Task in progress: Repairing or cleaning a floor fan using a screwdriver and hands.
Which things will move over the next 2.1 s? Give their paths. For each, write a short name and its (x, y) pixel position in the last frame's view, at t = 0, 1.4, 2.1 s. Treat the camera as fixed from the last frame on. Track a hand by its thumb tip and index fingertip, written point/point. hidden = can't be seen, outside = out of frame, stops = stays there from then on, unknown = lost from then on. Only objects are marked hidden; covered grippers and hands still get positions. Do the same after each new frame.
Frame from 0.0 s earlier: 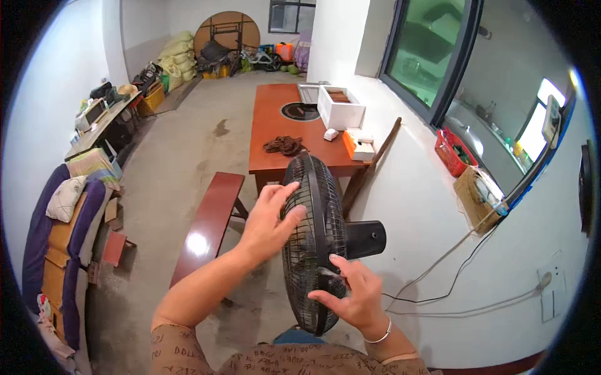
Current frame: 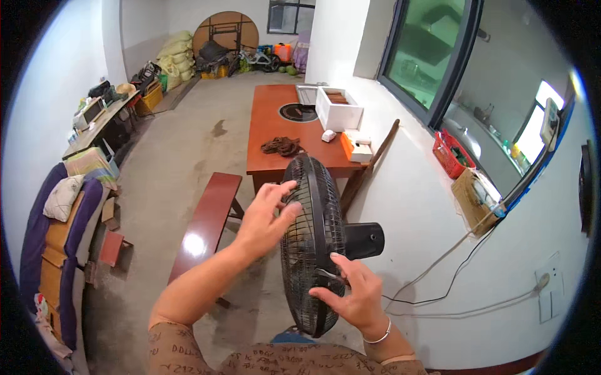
black floor fan: (316, 244) (312, 230) (323, 241)
left hand: (293, 208)/(293, 187) (315, 184)/(342, 184) (324, 149)/(334, 153)
right hand: (316, 290)/(335, 258) (327, 296)/(353, 298) (331, 308)/(361, 318)

